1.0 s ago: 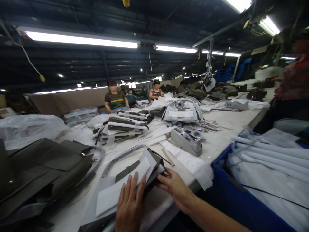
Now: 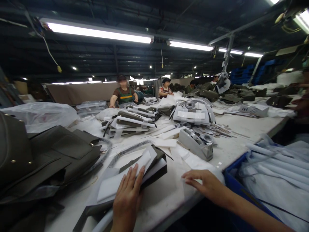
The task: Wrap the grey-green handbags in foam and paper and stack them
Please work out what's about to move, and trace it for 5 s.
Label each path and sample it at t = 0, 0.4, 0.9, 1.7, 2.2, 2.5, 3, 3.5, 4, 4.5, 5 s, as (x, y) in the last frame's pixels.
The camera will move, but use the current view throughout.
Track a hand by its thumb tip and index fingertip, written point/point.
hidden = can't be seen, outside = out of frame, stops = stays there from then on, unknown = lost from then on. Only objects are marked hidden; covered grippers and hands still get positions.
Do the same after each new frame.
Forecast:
grey-green handbag with foam and paper wrapping: (128, 180) (127, 180) (130, 179) (140, 182) stops
thin white paper strip: (189, 180) (180, 178) (167, 199) (152, 148) (154, 158) (151, 146) (152, 156) (159, 181) (165, 188) (165, 186) (163, 185)
left hand: (135, 186)/(143, 169) (135, 184)/(142, 167) (136, 186)/(145, 168) (156, 191)/(161, 180) (154, 195)/(161, 183) unknown
right hand: (186, 181)/(184, 183) (172, 189)/(172, 169) (156, 180)/(148, 172) (149, 151)/(151, 151) (150, 159)/(153, 155) (150, 150)/(150, 148) (153, 152)/(152, 154) (169, 184)/(157, 183) (171, 181)/(167, 187) (150, 170)/(150, 168) (168, 190)/(159, 182)

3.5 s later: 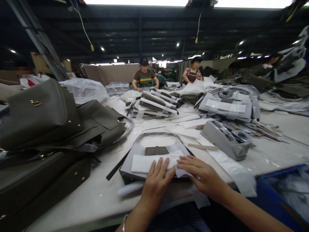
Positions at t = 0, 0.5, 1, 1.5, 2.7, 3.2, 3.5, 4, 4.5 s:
thin white paper strip: (180, 165) (185, 173) (184, 171) (182, 170) (191, 192) (193, 211) (182, 171) (182, 166) (180, 168)
left hand: (169, 175)/(174, 166) (173, 180)/(182, 173) (174, 180)/(181, 172) (172, 177)/(180, 169) (170, 177)/(180, 169) (171, 178)/(181, 171) (173, 179)/(181, 170) (174, 181)/(180, 171) (175, 180)/(182, 173)
right hand: (190, 171)/(177, 166) (193, 169)/(188, 173) (169, 153)/(169, 151) (188, 175)/(178, 166) (204, 210)/(192, 204) (202, 219)/(196, 200) (194, 177)/(183, 170) (186, 171)/(181, 167) (177, 161)/(171, 154)

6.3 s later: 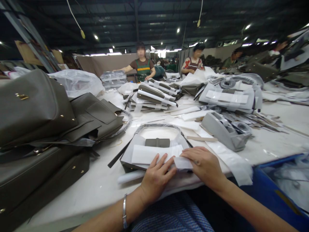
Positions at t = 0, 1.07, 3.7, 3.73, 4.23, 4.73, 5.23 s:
thin white paper strip: (181, 160) (180, 154) (179, 152) stops
small piece of clear tape: hidden hidden (269, 133) (267, 133) (256, 151) (258, 152) (186, 153)
left hand: (172, 174)/(176, 168) (170, 170)/(178, 162) unknown
right hand: (189, 156)/(181, 158) (177, 150)/(180, 148) (268, 134)/(271, 140) (268, 134)/(270, 140) (261, 147)/(257, 151) (270, 154)/(260, 155) (188, 153)/(192, 153)

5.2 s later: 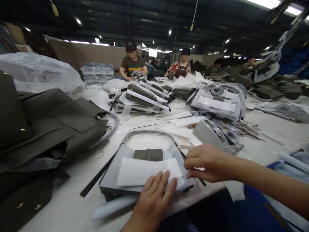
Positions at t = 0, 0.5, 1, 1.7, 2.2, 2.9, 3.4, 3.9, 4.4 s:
grey-green handbag with foam and paper wrapping: (147, 171) (147, 171) (147, 171) (147, 171) (147, 171) (147, 171) (147, 171) (153, 166) (145, 156)
thin white paper strip: (175, 169) (175, 169) (175, 169) (175, 169) (175, 169) (175, 169) (175, 169) (174, 167) (169, 143)
small piece of clear tape: (185, 174) (170, 169) (169, 168) (166, 157) (167, 163) hidden hidden hidden hidden
left hand: (170, 194)/(176, 180) (169, 195)/(175, 180) (171, 193)/(175, 182) (172, 192)/(175, 182) (171, 195)/(175, 182) (169, 198)/(177, 183) (125, 190)/(141, 178) (127, 187)/(140, 177) (123, 187)/(130, 172)
right hand: (188, 176)/(192, 174) (170, 167)/(170, 163) (167, 169)/(168, 158) (164, 153)/(163, 147) (166, 167)/(158, 150) (179, 195)/(169, 172) (180, 184)/(169, 172) (171, 214)/(164, 196) (164, 204)/(159, 186)

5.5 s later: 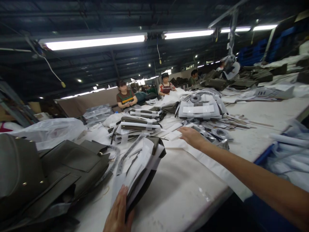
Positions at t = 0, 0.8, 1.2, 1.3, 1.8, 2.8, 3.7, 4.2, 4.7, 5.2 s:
grey-green handbag with foam and paper wrapping: (138, 171) (139, 170) (138, 173) (138, 172) (136, 168) (138, 169) (149, 171) (151, 202) stops
thin white paper strip: (152, 151) (152, 152) (152, 153) (152, 152) (147, 149) (151, 149) (166, 145) hidden hidden hidden
thin white paper strip: (193, 148) (206, 172) (186, 171) (183, 177) (163, 182) (170, 194) outside (143, 169) (132, 176) (124, 181)
left hand: (126, 204)/(124, 191) (127, 205)/(125, 189) (127, 205)/(124, 190) (127, 205)/(124, 190) (125, 203)/(121, 187) (126, 205)/(123, 187) (135, 207)/(138, 188) (155, 229)/(162, 207) (162, 224)/(165, 213) (161, 225)/(165, 210)
right hand: (182, 140)/(178, 135) (195, 156)/(192, 159) (188, 183)/(185, 185) (186, 196)/(181, 193) (153, 198)/(155, 176) (193, 183)/(184, 172) outside/(141, 211) (142, 171)/(143, 173) (128, 175)/(135, 175) (119, 174)/(123, 173)

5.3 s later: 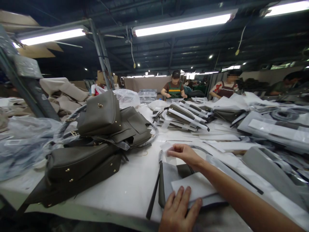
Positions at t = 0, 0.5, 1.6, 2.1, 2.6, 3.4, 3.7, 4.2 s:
thin white paper strip: (167, 153) (181, 190) (181, 189) (186, 213) (186, 220) (190, 230) (190, 223) (186, 207)
left hand: (193, 207)/(200, 200) (191, 211)/(191, 197) (182, 211)/(190, 200) (183, 212)/(190, 199) (185, 215)/(191, 199) (182, 203)/(190, 190) (182, 204)/(191, 191) (177, 205)/(191, 192)
right hand: (169, 153)/(168, 154) (191, 200)/(186, 199) (173, 171)/(174, 175) (215, 228)/(204, 219) outside outside outside (196, 215)/(190, 213)

